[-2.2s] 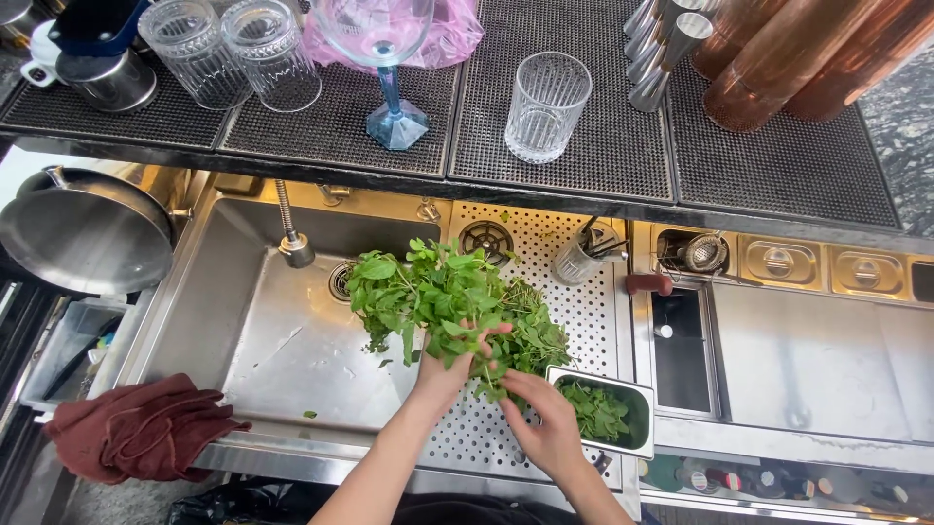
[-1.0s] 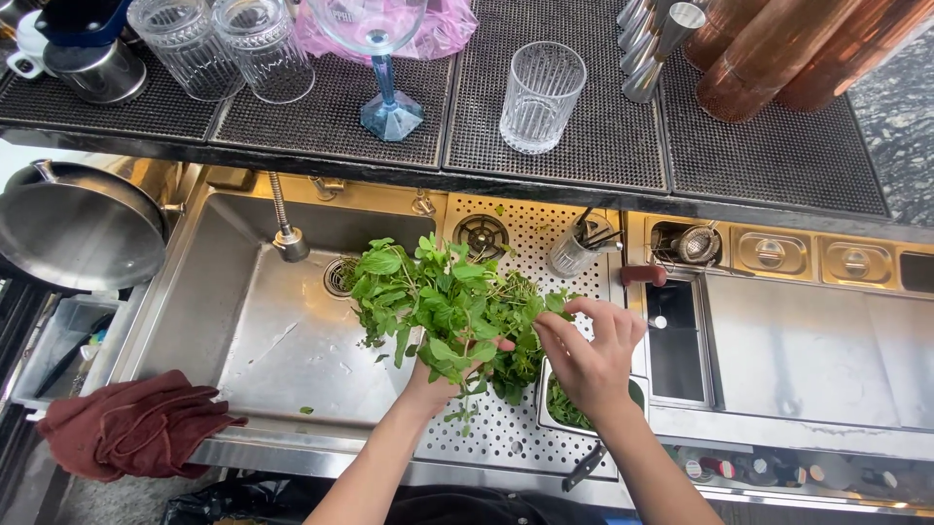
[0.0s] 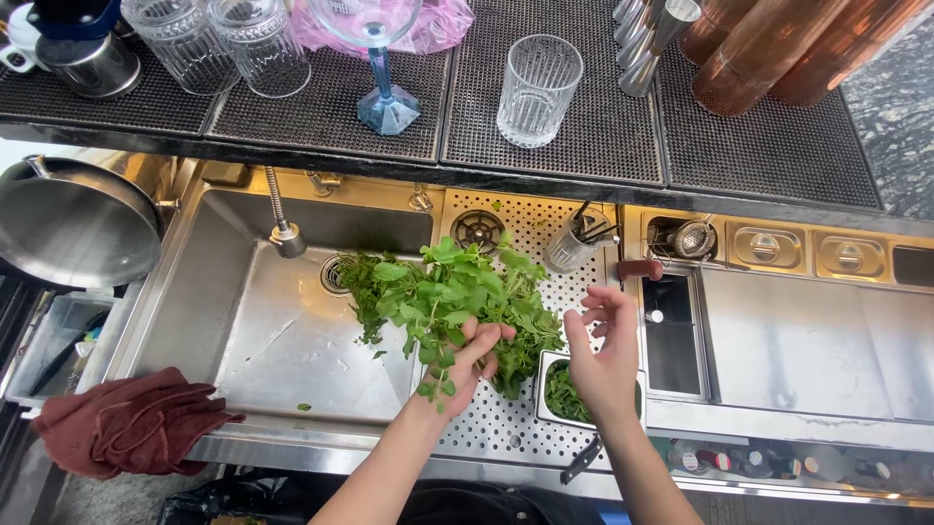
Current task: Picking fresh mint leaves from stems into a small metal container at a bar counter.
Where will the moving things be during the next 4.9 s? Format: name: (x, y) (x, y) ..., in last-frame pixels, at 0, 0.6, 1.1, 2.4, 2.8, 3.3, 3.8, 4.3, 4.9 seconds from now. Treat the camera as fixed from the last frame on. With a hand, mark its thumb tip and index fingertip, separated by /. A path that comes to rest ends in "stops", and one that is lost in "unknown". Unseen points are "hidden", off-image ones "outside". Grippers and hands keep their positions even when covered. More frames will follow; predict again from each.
bunch of fresh mint: (442, 299) (441, 294) (436, 292) (428, 295) (453, 292) (429, 289) (432, 340) (406, 318) (396, 301)
left hand: (493, 330)/(469, 346) (491, 322)/(475, 335) (486, 316)/(466, 332) (491, 314)/(489, 327) (511, 324)/(523, 332) (501, 321)/(512, 326) (510, 341)/(517, 338) (475, 331)/(469, 357) (469, 318)/(452, 335)
right hand: (568, 317)/(590, 292) (516, 352)/(512, 342) (510, 352)/(510, 339) (572, 328)/(566, 337) (564, 362)/(566, 346) (513, 350)/(509, 348) (520, 344)/(517, 343) (511, 329)/(507, 330) (490, 342)/(494, 332)

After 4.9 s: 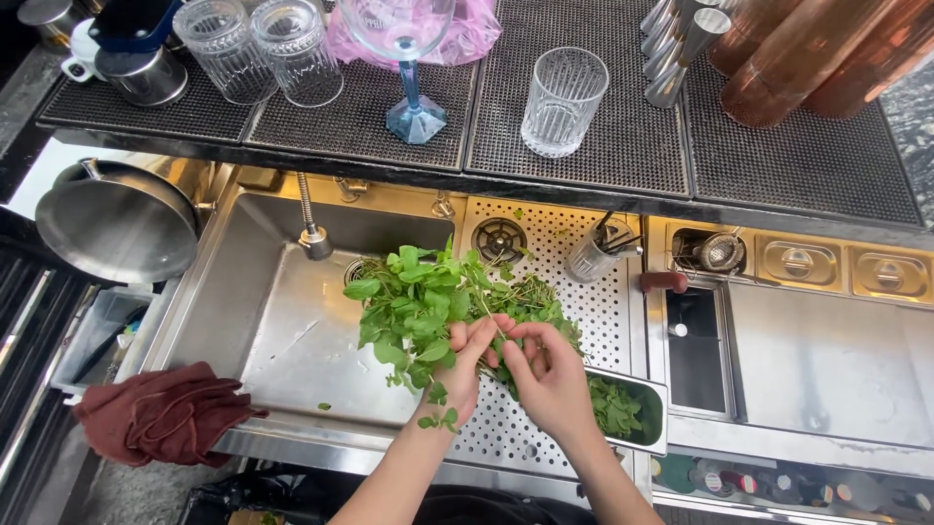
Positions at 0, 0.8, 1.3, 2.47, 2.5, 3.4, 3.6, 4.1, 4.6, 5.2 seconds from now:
bunch of fresh mint: (416, 306) (420, 304) (426, 308) (399, 305) (399, 305) (420, 295) (411, 288) (397, 295) (422, 298) (438, 307)
left hand: (487, 325)/(470, 342) (462, 325)/(483, 324) (478, 327)/(492, 331) (454, 315)/(458, 325) (453, 316)/(457, 325) (487, 312)/(459, 328) (471, 294)/(451, 304) (453, 308)/(438, 309) (479, 320)/(462, 323) (494, 336)/(478, 337)
right hand: (507, 350)/(512, 340) (498, 363)/(494, 342) (501, 352)/(498, 338) (495, 355)/(502, 348) (495, 354)/(502, 348) (388, 443)/(368, 417) (362, 469)/(342, 450) (496, 390)/(495, 384) (546, 347)/(538, 332) (553, 326)/(548, 317)

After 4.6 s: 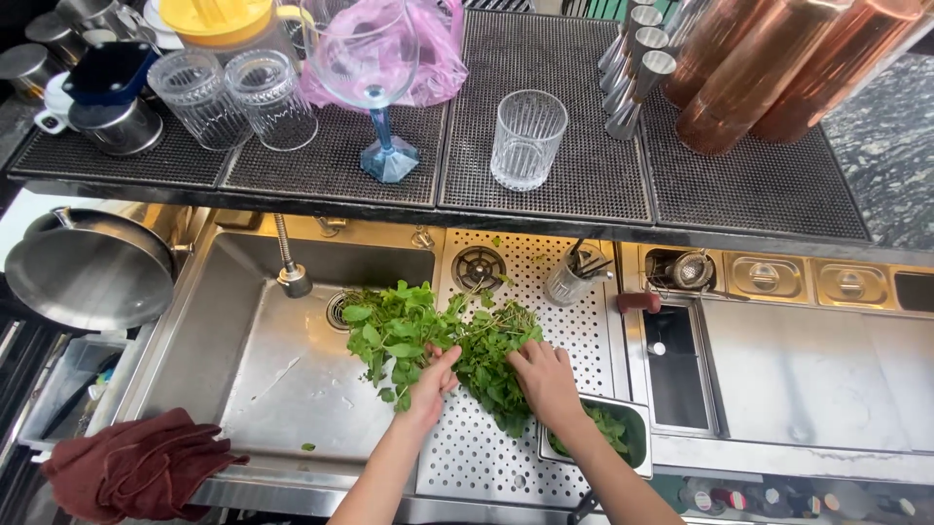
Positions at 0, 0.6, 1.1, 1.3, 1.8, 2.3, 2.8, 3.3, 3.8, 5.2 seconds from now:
bunch of fresh mint: (397, 332) (413, 340) (427, 340) (448, 334) (410, 278) (389, 317) (421, 326) (408, 332) (432, 344) (450, 345)
mint sprig: hidden (513, 319) (517, 324) (524, 330) (615, 279) (594, 323) (555, 344) (529, 361) (526, 370) hidden
left hand: (455, 350)/(438, 354) (470, 365)/(455, 367) (491, 360)/(494, 350) (500, 361)/(502, 357) (483, 302)/(481, 290) (486, 340)/(490, 331) (505, 355)/(506, 345) (490, 351)/(486, 356) (498, 373)/(498, 370) (502, 389)/(499, 390)
right hand: (522, 372)/(513, 358) (526, 351)/(521, 342) (526, 335)/(530, 311) (524, 336)/(527, 314) (619, 277)/(617, 268) (597, 321)/(598, 308) (575, 340)/(578, 329) (545, 368)/(550, 351) (534, 370)/(540, 356) (526, 397)/(530, 368)

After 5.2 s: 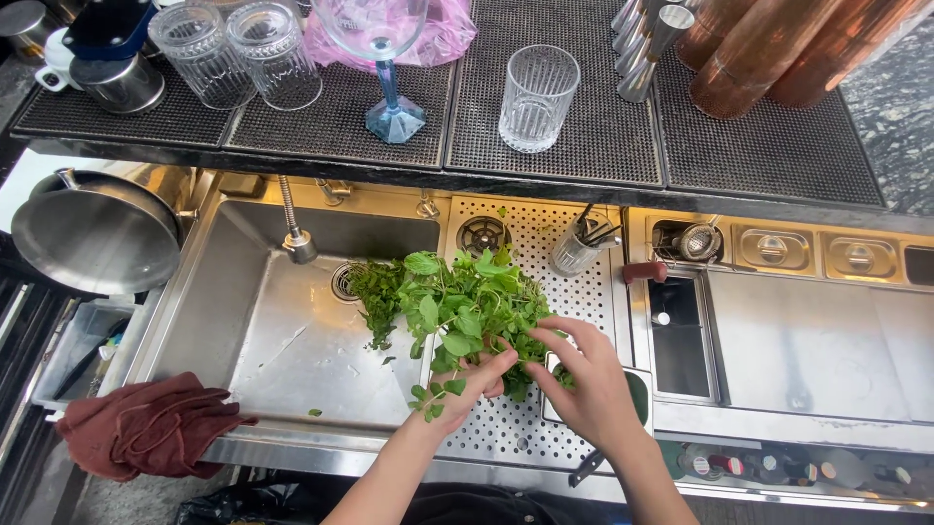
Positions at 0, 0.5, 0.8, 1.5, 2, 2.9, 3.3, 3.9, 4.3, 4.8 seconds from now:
bunch of fresh mint: (460, 311) (404, 312) (426, 319) (422, 322) (429, 319) (419, 316) (405, 322) (379, 333) (358, 342) (362, 340)
left hand: (511, 355)/(508, 356) (471, 330)/(468, 328) (492, 338)/(491, 341) (487, 341)/(486, 335) (497, 344)/(499, 346) (487, 342)/(486, 344) (475, 345)/(471, 329) (436, 352)/(420, 357) (425, 349)/(403, 366) (426, 346)/(405, 367)
right hand: (536, 362)/(541, 333) (540, 357)/(537, 359) (512, 372)/(517, 365) (530, 362)/(537, 354) (516, 359)/(522, 352) (521, 360)/(516, 345) (507, 338)/(505, 327) (404, 400)/(395, 385) (491, 274)/(488, 268) (480, 269)/(464, 259)

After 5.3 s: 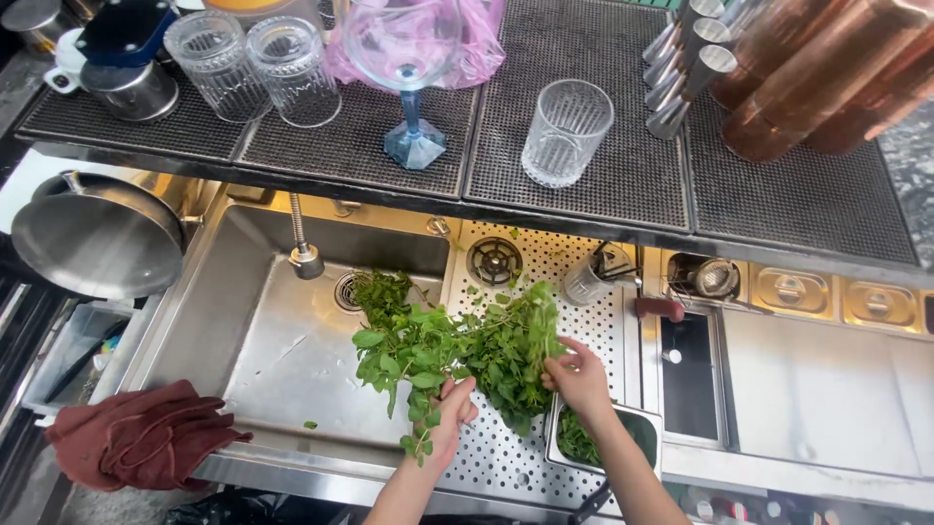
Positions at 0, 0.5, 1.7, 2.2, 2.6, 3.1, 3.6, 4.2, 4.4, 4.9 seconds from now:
bunch of fresh mint: (412, 357) (481, 335) (441, 350) (442, 357) (447, 374) (299, 443) (161, 507) (416, 324) (429, 322) (429, 326)
mint sprig: (543, 324) (537, 340) (538, 360) (532, 389) (513, 413) hidden hidden hidden hidden hidden
mint sprig: hidden hidden hidden hidden hidden hidden (545, 313) (585, 342) (576, 353) (548, 362)
left hand: (471, 381)/(445, 396) (529, 356)/(527, 354) (497, 403)/(483, 405) (491, 421)/(473, 419) (493, 435)/(484, 421) unknown
right hand: (553, 355)/(560, 333) (544, 378)/(552, 351) (559, 399)/(554, 379) (545, 409)/(534, 392) (584, 385)/(588, 382) (578, 372)/(585, 371) (548, 323)/(541, 313) (592, 346)/(597, 341) (583, 368)/(584, 361) (577, 390)/(577, 385)

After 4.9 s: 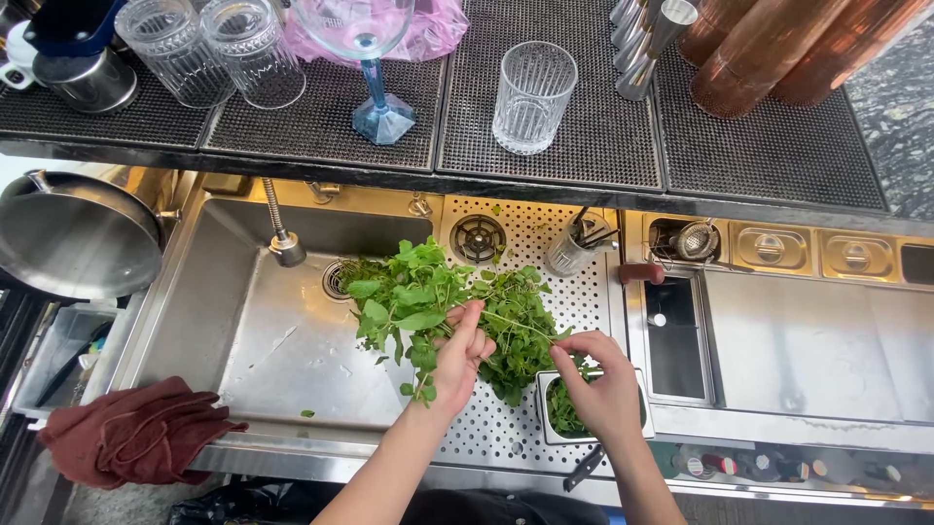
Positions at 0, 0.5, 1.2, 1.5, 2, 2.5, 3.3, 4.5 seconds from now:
bunch of fresh mint: (412, 302) (371, 327) (397, 336) (323, 394) hidden hidden (471, 291) (484, 305)
mint sprig: (528, 328) (494, 336) (529, 349) hidden hidden hidden hidden hidden
mint sprig: hidden hidden hidden hidden hidden (555, 308) (506, 375) (554, 350)
left hand: (474, 308)/(474, 315) (469, 318)/(466, 331) (497, 348)/(492, 345) (427, 356)/(408, 335) (186, 505)/(192, 504) unknown
right hand: (556, 352)/(557, 348) (590, 369)/(594, 374) (546, 359)/(552, 359) (578, 359)/(585, 364) (575, 349)/(589, 353) (564, 322)/(571, 327) (522, 376)/(521, 372) (577, 340)/(581, 333)

